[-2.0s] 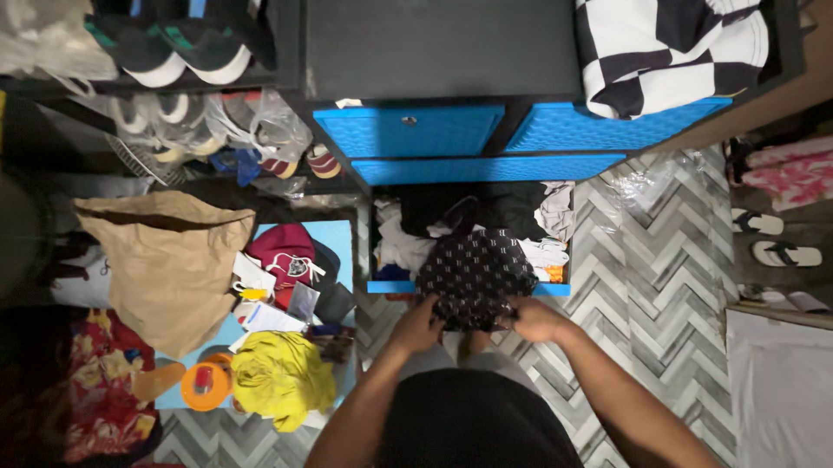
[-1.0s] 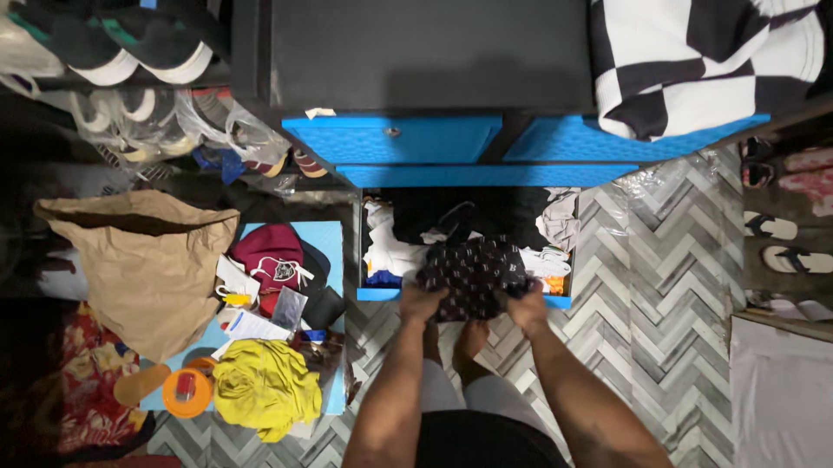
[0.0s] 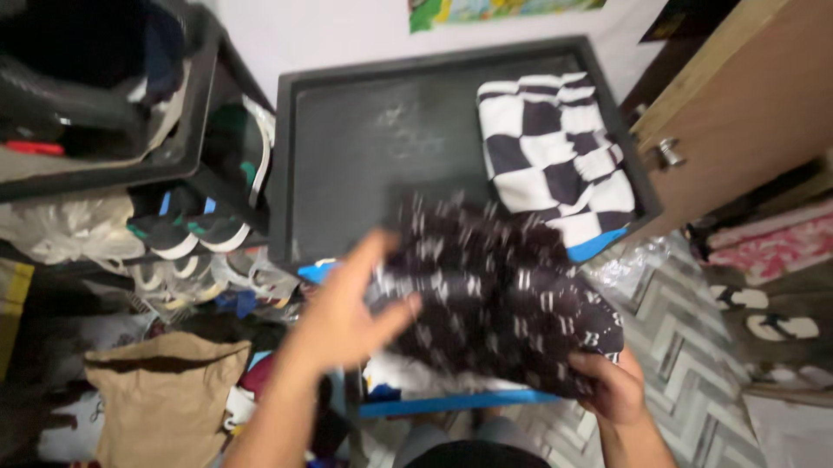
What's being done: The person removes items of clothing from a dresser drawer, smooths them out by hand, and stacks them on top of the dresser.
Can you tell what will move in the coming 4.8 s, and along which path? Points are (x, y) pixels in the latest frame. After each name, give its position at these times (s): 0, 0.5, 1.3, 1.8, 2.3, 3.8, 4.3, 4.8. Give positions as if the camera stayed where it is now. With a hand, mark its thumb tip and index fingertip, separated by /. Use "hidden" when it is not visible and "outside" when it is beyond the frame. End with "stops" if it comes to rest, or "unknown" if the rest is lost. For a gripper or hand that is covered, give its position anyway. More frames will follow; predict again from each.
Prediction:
black shorts with white letter pattern: (495, 296) (562, 161) (556, 173) (564, 163) stops
left hand: (418, 304)/(395, 238) (563, 75)/(583, 38) (536, 171)/(527, 137) (459, 279)/(453, 270) (404, 348)/(401, 344) (426, 334)/(414, 325) (395, 326)/(377, 320) (378, 319)/(381, 322)
right hand: (581, 361)/(565, 313) (559, 262)/(570, 250) (587, 259)/(604, 217) (466, 304)/(462, 280) (431, 339)/(429, 334) (453, 336)/(453, 320) (484, 339)/(486, 329) (482, 332)/(486, 323)

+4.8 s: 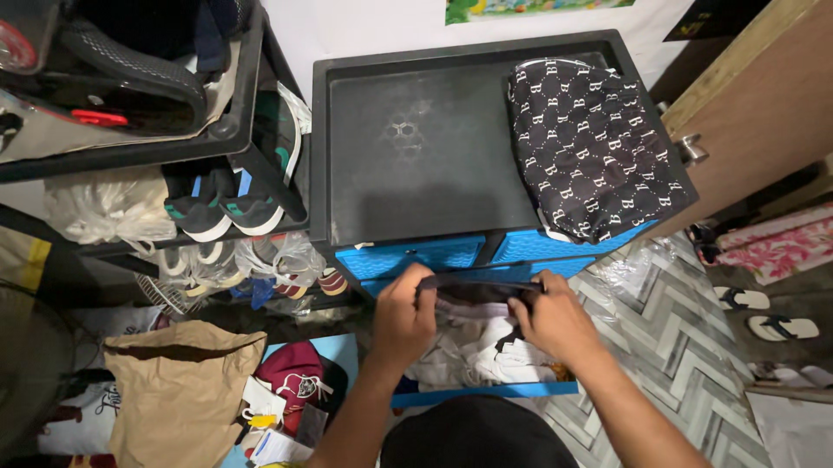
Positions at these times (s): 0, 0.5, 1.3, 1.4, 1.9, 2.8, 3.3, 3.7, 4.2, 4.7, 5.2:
black shorts with orange panel: (479, 294) (498, 327) (488, 325) (495, 336) (501, 392) (512, 325) (533, 349) (499, 331) (519, 330) (524, 325) (517, 317)
left hand: (426, 282)/(428, 286) (489, 318)/(486, 306) (445, 303)/(443, 294) (438, 341)/(442, 330) (530, 353)/(530, 351) (483, 286)/(498, 276) (541, 336)/(557, 347) (446, 282)/(451, 288) (510, 330)/(517, 319) (476, 340)/(474, 317) (456, 310)/(459, 279)
right hand: (517, 302)/(520, 295) (498, 329)/(506, 317) (476, 341)/(466, 330) (480, 355)/(467, 344) (505, 388)/(490, 380) (545, 354)/(540, 349) (496, 323)/(489, 318) (557, 330)/(551, 325) (518, 321)/(528, 297) (574, 294)/(567, 275) (585, 294)/(581, 281)

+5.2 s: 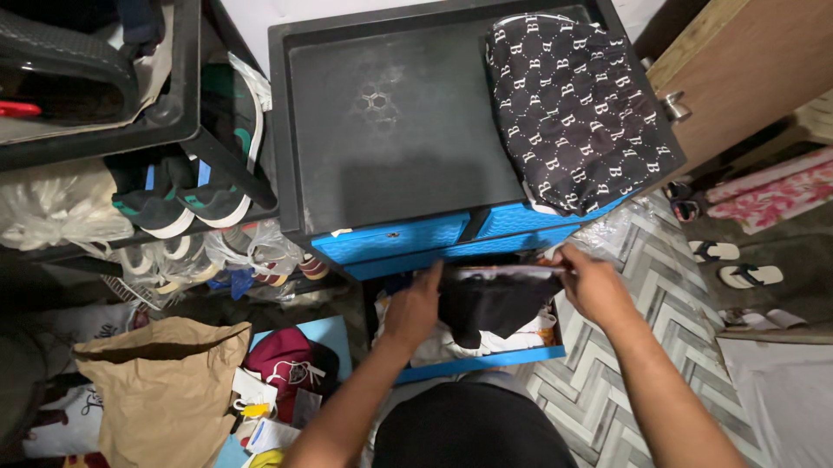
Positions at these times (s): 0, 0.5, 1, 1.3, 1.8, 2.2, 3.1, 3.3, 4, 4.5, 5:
black shorts with orange panel: (497, 299) (501, 311) (507, 338) (496, 309) (497, 282) (482, 308) (478, 307) (475, 309) (505, 309) (628, 156) (589, 113)
left hand: (434, 295)/(436, 263) (455, 319)/(457, 307) (515, 340)/(513, 309) (505, 312)/(488, 283) (453, 277)/(466, 255) (447, 364)/(451, 345) (451, 316)/(433, 308) (456, 321)/(428, 309) (488, 309)/(482, 287) (570, 114)/(579, 73) (567, 51)/(565, 6)
right hand: (565, 271)/(561, 258) (548, 304)/(548, 296) (500, 304)/(495, 293) (494, 298)/(483, 288) (525, 289)/(516, 265) (503, 362)/(493, 347) (502, 314)/(530, 292) (490, 327)/(517, 311) (549, 325)/(535, 316) (680, 246)/(682, 207) (588, 179)/(597, 175)

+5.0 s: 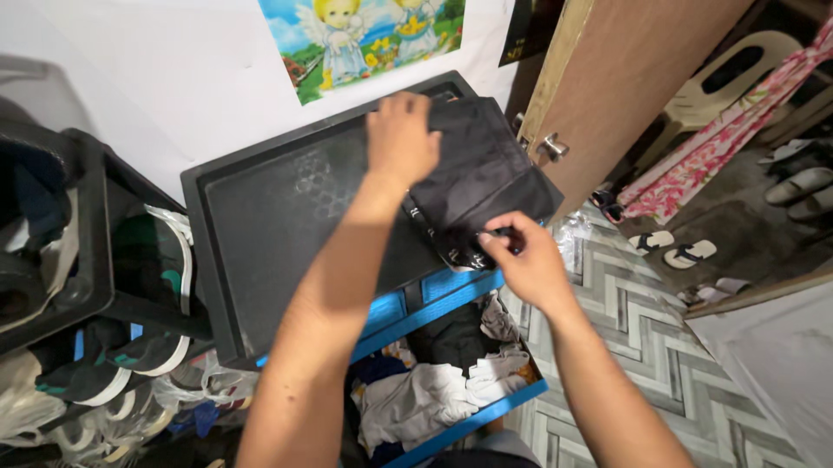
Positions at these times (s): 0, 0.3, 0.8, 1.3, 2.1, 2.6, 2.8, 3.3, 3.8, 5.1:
white shorts: (414, 403) (414, 403) (414, 403) (414, 403) (400, 406) (400, 405) (409, 402) (436, 394) (427, 393) (443, 382)
left hand: (435, 139)/(420, 108) (477, 182)/(475, 127) (430, 211)/(413, 161) (356, 366)/(345, 362) (423, 415)/(410, 411) (400, 401)/(403, 397) (394, 405)/(397, 393) (385, 400)/(401, 373) (390, 402)/(392, 379) (413, 374)/(404, 365)
right hand: (482, 239)/(489, 233) (481, 214)/(488, 193) (437, 236)/(445, 199) (394, 370)/(386, 348) (435, 401)/(439, 379) (443, 433)/(439, 416) (441, 378)/(436, 370) (454, 350)/(443, 345) (479, 411)/(461, 393) (454, 346)/(441, 344)

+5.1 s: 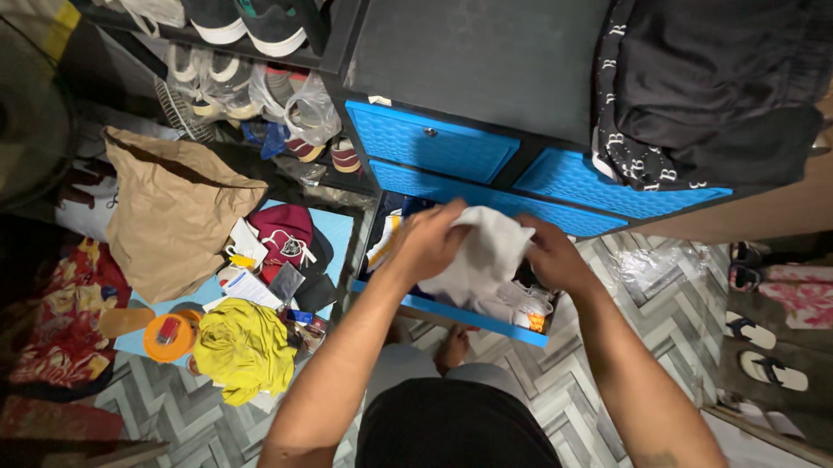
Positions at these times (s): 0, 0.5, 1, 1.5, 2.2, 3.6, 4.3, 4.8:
white shorts: (482, 256) (464, 248) (465, 258) (445, 313) (437, 290) (529, 205) (752, 90) (722, 67)
left hand: (463, 227)/(462, 213) (440, 239)/(437, 207) (390, 269)/(407, 241) (406, 308)/(406, 293) (411, 307)/(394, 305) (425, 160)/(486, 138) outside (781, 30)/outside
right hand: (512, 244)/(502, 233) (487, 234)/(481, 217) (547, 270)/(519, 251) (492, 319)/(482, 304) (464, 320)/(495, 309) (594, 266)/(584, 222) outside (780, 66)/outside

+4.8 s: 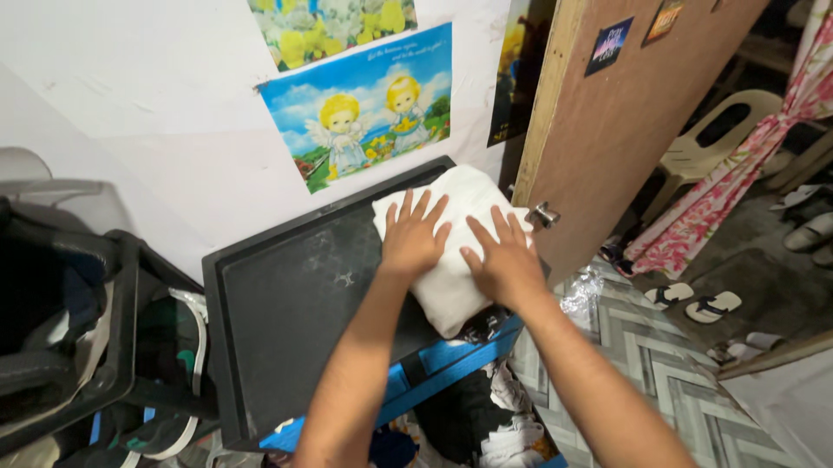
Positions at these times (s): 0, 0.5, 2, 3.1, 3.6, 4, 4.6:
navy shorts with white and yellow trim: (394, 448) (394, 448) outside outside outside outside outside
left hand: (450, 226)/(447, 196) (442, 232)/(437, 201) outside outside outside outside outside
right hand: (462, 251)/(468, 217) (461, 262)/(464, 225) outside outside (457, 449)/(443, 432) outside outside

